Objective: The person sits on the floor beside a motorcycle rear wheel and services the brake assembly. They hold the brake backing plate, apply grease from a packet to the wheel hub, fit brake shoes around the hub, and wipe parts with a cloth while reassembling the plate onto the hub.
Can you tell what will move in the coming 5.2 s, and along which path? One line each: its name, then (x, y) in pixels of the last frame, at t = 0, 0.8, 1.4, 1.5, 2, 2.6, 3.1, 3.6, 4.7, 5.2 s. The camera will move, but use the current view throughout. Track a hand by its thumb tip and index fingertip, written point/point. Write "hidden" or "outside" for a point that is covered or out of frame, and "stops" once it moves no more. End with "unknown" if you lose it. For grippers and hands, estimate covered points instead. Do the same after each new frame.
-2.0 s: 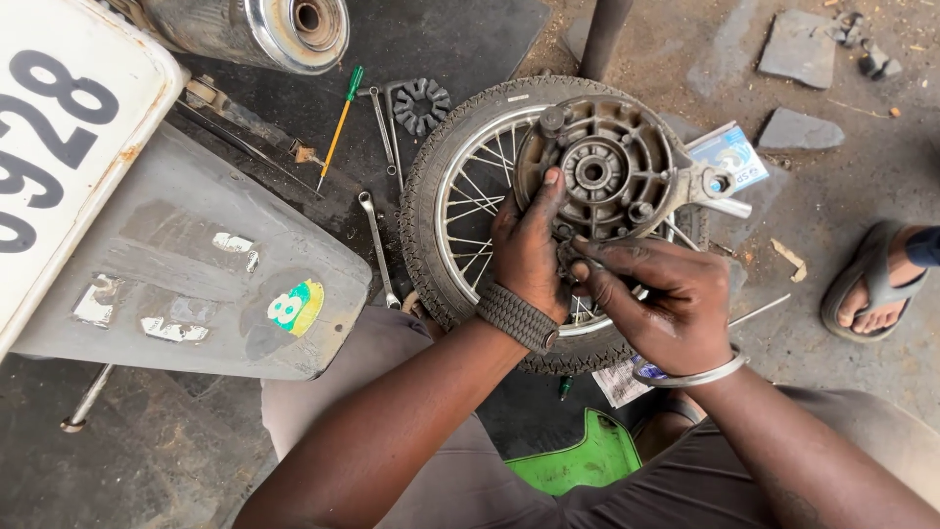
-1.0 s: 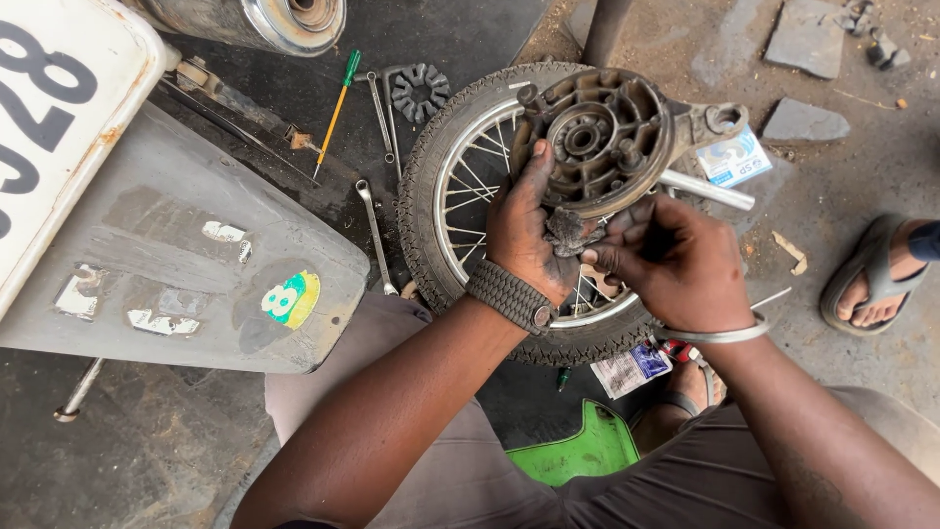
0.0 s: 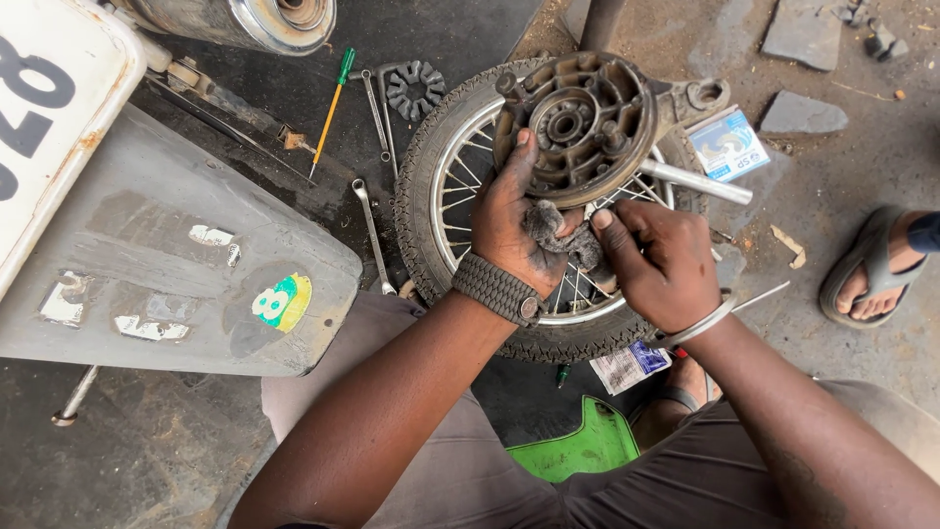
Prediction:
round metal brake backing plate: (576, 128) (568, 125) (557, 121) (561, 118) (586, 196) (641, 231) (623, 220) (634, 195) (626, 226) (626, 232)
dirty grey cloth rag: (566, 240) (566, 245) (563, 258) (571, 270) (578, 303) (578, 303) (578, 303) (578, 303) hidden hidden
left hand: (521, 131)/(553, 128) (513, 127)/(544, 121) (512, 122)/(530, 120) (520, 122)/(536, 122) (550, 188)/(566, 180) (599, 232)/(613, 185) (600, 160)/(566, 145) (642, 198)/(594, 124) (616, 215)/(615, 165) (625, 220)/(620, 173)
right hand: (596, 223)/(609, 241) (595, 219)/(606, 254) (586, 263)/(614, 288) (592, 281)/(620, 295) (663, 311)/(642, 285) (689, 197)/(652, 188) (667, 203)/(623, 189) (668, 197)/(681, 195) (664, 201)/(669, 182) (655, 203)/(660, 184)

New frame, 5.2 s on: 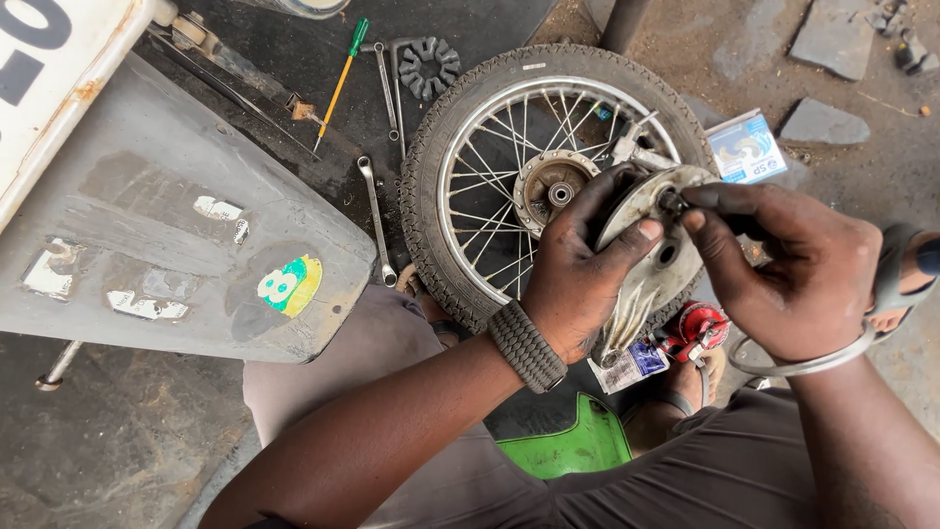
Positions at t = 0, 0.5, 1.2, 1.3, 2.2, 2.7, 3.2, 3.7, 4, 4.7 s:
round metal brake backing plate: (656, 240) (655, 239) (655, 238) (655, 238) (654, 238) (650, 236) (648, 234) (648, 229) stops
left hand: (657, 228)/(653, 176) (658, 227)/(649, 172) (656, 227)/(652, 171) (656, 227)/(653, 172) (650, 224)/(645, 169) (645, 232)/(635, 168) (651, 239)/(628, 161) (647, 242)/(625, 160) (646, 239)/(621, 162) (643, 254)/(624, 167)
right hand: (693, 212)/(701, 192) (703, 212)/(705, 199) (688, 212)/(705, 186) (683, 215)/(699, 188) (698, 205)/(701, 187) (686, 212)/(694, 193) (671, 215)/(686, 185) (672, 216)/(690, 187) (667, 216)/(686, 184) (667, 227)/(691, 190)

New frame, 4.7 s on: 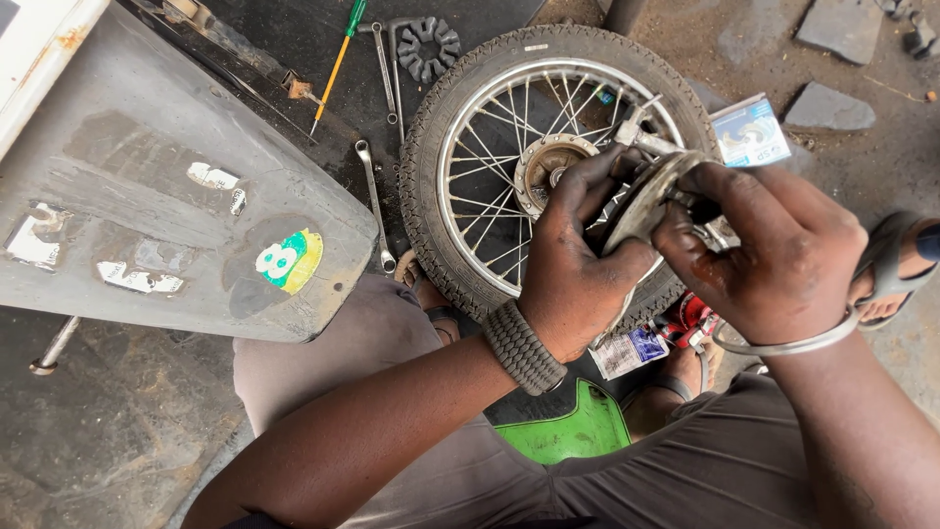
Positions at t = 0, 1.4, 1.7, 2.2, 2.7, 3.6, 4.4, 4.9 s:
round metal brake backing plate: (651, 209) (660, 255) (657, 257) (652, 267) (622, 300) (686, 185) (702, 182) (694, 192)
left hand: (647, 241)/(629, 152) (652, 235)/(653, 188) (651, 238)/(650, 183) (656, 250)/(654, 189) (654, 278)/(650, 221) (640, 220)/(620, 135) (668, 240)/(629, 148) (632, 153)/(653, 163)
right hand: (672, 212)/(697, 173) (695, 227)/(717, 191) (692, 230)/(719, 196) (706, 240)/(720, 201) (691, 278)/(701, 243) (683, 212)/(740, 103) (697, 225)/(760, 83) (673, 232)/(742, 71)

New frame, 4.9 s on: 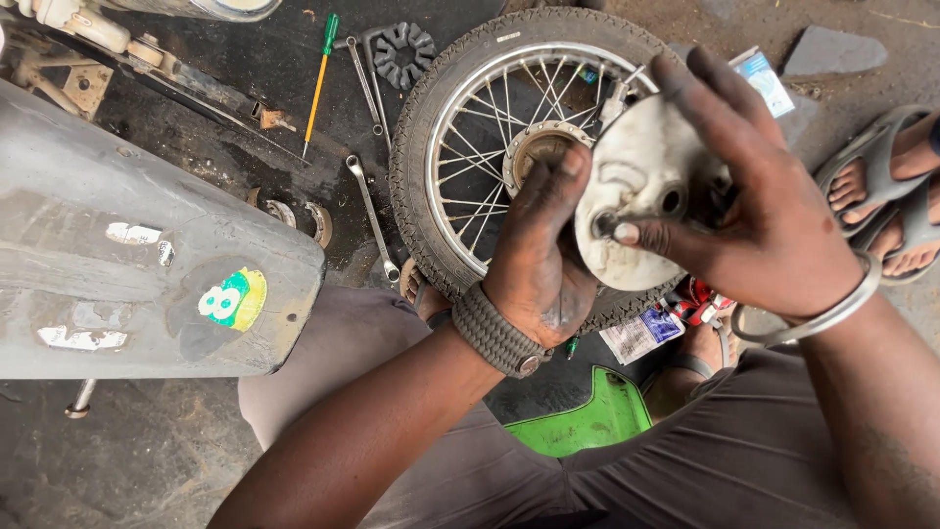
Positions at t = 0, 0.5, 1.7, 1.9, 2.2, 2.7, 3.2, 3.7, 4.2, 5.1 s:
round metal brake backing plate: (651, 191) (614, 159) (581, 161) (592, 160) (605, 181) (584, 165) (579, 165) (590, 166) (605, 160) (599, 185)
left hand: (575, 161)/(611, 161) (578, 160)/(611, 154) (525, 141)/(573, 154) (535, 135)/(572, 178) (592, 217)/(556, 126) (579, 196)/(564, 155) (574, 202)/(564, 160) (569, 220)/(565, 169) (581, 237)/(600, 199) (548, 252)/(562, 193)
right hand: (635, 234)/(677, 57) (664, 215)/(730, 59) (614, 228)/(612, 142) (626, 190)/(627, 140) (658, 183)/(663, 132) (647, 189)/(670, 157) (641, 187)/(656, 153) (640, 205)/(653, 182) (668, 231)/(657, 214) (641, 240)/(685, 203)

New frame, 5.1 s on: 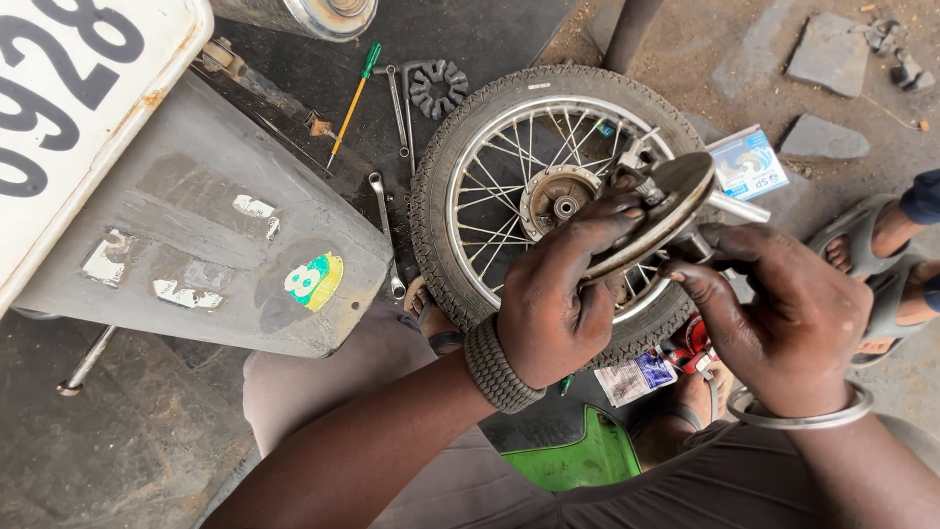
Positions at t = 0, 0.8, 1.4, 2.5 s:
round metal brake backing plate: (649, 216) (700, 201) (648, 217) (540, 144)
dirty grey cloth rag: (601, 309) (601, 309) (601, 309) (569, 286)
left hand: (596, 268)/(622, 216) (582, 197)/(632, 203) (589, 213)/(619, 227) (502, 135)/(525, 148)
right hand: (677, 269)/(719, 240) (701, 238)/(728, 240) (656, 316)/(650, 244) (584, 299)/(592, 307)

